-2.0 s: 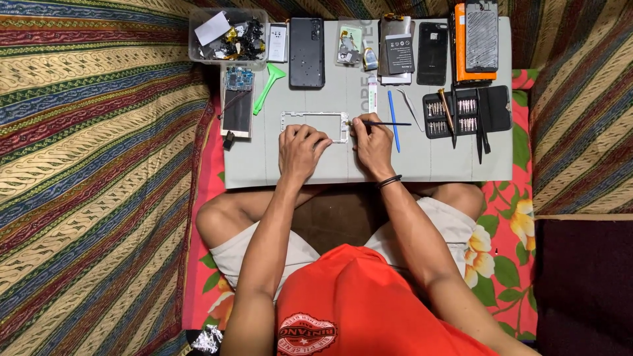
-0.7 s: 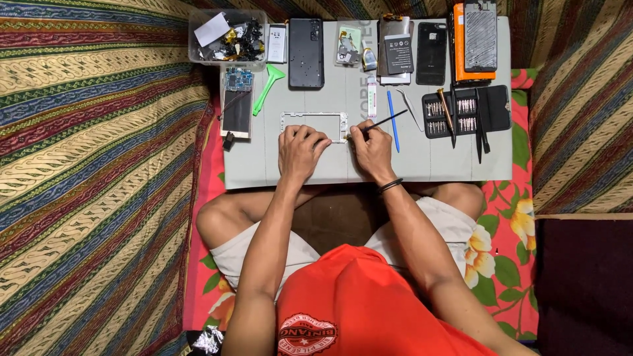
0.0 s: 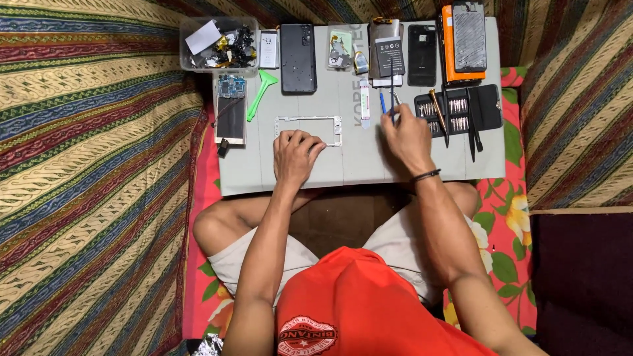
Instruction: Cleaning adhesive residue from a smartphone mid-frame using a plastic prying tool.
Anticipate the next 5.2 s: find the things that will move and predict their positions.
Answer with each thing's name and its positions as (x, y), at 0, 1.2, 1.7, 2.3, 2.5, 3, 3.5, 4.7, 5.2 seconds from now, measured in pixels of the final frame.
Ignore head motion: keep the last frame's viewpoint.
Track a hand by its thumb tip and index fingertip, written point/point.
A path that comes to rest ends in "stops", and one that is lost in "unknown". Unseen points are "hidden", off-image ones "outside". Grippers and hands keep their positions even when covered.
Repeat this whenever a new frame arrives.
blue plastic prying tool: (386, 117) (364, 150) (358, 153) (359, 153) (360, 152) (359, 154) (353, 155) (352, 153) (358, 156)
right hand: (385, 119)/(392, 117) (367, 153)/(361, 147) (360, 156)/(356, 153) (362, 155)/(357, 151) (363, 155)/(357, 150) (362, 155)/(356, 150) (354, 157)/(352, 155) (358, 158)/(355, 156) (363, 159)/(358, 154)

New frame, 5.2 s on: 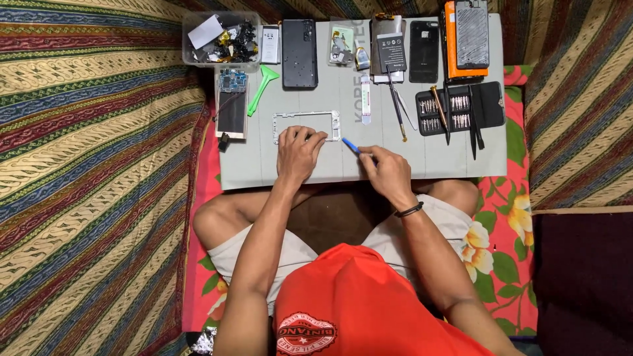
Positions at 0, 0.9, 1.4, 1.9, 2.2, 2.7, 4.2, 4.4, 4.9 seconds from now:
white smartphone mid-frame: (307, 127) (329, 123) (364, 137) (357, 181) (361, 178) (357, 153) (333, 152) (328, 163) (339, 165)
blue plastic prying tool: (360, 153) (364, 136) (409, 113) (405, 111) (413, 103) (450, 100) (402, 167) (432, 159) (406, 174)
left hand: (324, 139)/(325, 138) (334, 121)/(332, 121) (358, 149)/(360, 136) (373, 171)/(372, 150) (375, 179)/(376, 153) (313, 143)/(335, 126) (298, 132)/(298, 125) (308, 125)/(299, 129) (328, 123)/(314, 133)
right hand: (365, 156)/(360, 151) (370, 141)/(365, 133) (394, 127)/(389, 124) (391, 139)/(378, 127) (395, 135)/(383, 127) (419, 128)/(410, 119) (388, 172)/(378, 170) (416, 164)/(389, 163) (385, 156)/(368, 153)

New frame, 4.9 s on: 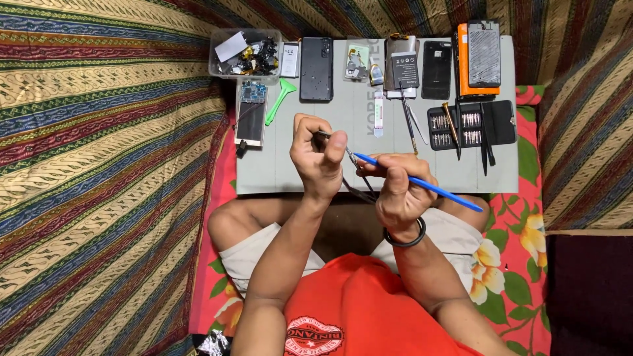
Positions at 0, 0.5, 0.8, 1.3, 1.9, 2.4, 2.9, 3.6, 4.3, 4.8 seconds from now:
white smartphone mid-frame: (353, 171) (353, 172) (355, 171) (355, 172) (356, 172) (351, 171) (351, 171) (358, 155) (389, 164) (351, 184)
blue plastic prying tool: (418, 182) (418, 183) (422, 186) (429, 186) (429, 189) (429, 192) (427, 192) (429, 173) (434, 159) (420, 188)
left hand: (345, 131)/(331, 140) (345, 132)/(330, 142) (348, 134)/(333, 142) (350, 134)/(334, 142) (351, 137)/(335, 144) (339, 130)/(327, 139) (342, 131)/(328, 140) (326, 122)/(320, 100) (378, 146)/(375, 129) (371, 158)/(372, 155)
right hand: (398, 164)/(382, 161) (394, 164)/(379, 163) (401, 168)/(384, 166) (407, 168)/(391, 172) (404, 171)/(388, 175) (403, 174)/(388, 176) (400, 174)/(385, 176) (390, 154)/(396, 152) (410, 153)/(413, 148) (386, 173)/(392, 171)

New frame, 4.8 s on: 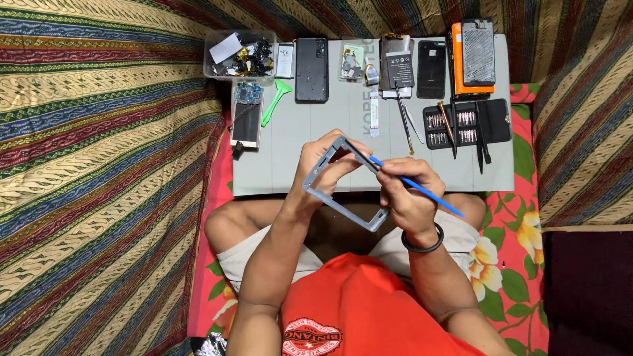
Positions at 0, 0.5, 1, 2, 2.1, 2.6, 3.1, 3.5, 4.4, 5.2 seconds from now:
white smartphone mid-frame: (347, 184) (348, 175) (352, 184) (354, 187) (355, 187) (358, 186) (346, 157) (333, 158) (336, 162) (336, 162)
blue plastic prying tool: (416, 187) (415, 180) (410, 179) (407, 178) (408, 178) (412, 178) (390, 129) (354, 143) (365, 138) (362, 135)
left hand: (367, 157)/(367, 154) (323, 155)/(330, 115) (324, 153)/(340, 131) (331, 156)/(348, 134) (331, 156)/(348, 134) (335, 156)/(352, 135) (332, 124)/(342, 120) (321, 128)/(320, 128) (331, 135)/(326, 133) (330, 134)/(326, 133)
right hand: (382, 172)/(388, 170) (385, 166)/(389, 161) (382, 157)/(388, 154) (379, 158)/(383, 157) (381, 159)/(384, 158) (385, 159)/(389, 160) (384, 135)/(384, 141) (351, 149)/(348, 131) (350, 130)/(351, 133) (349, 130)/(350, 135)

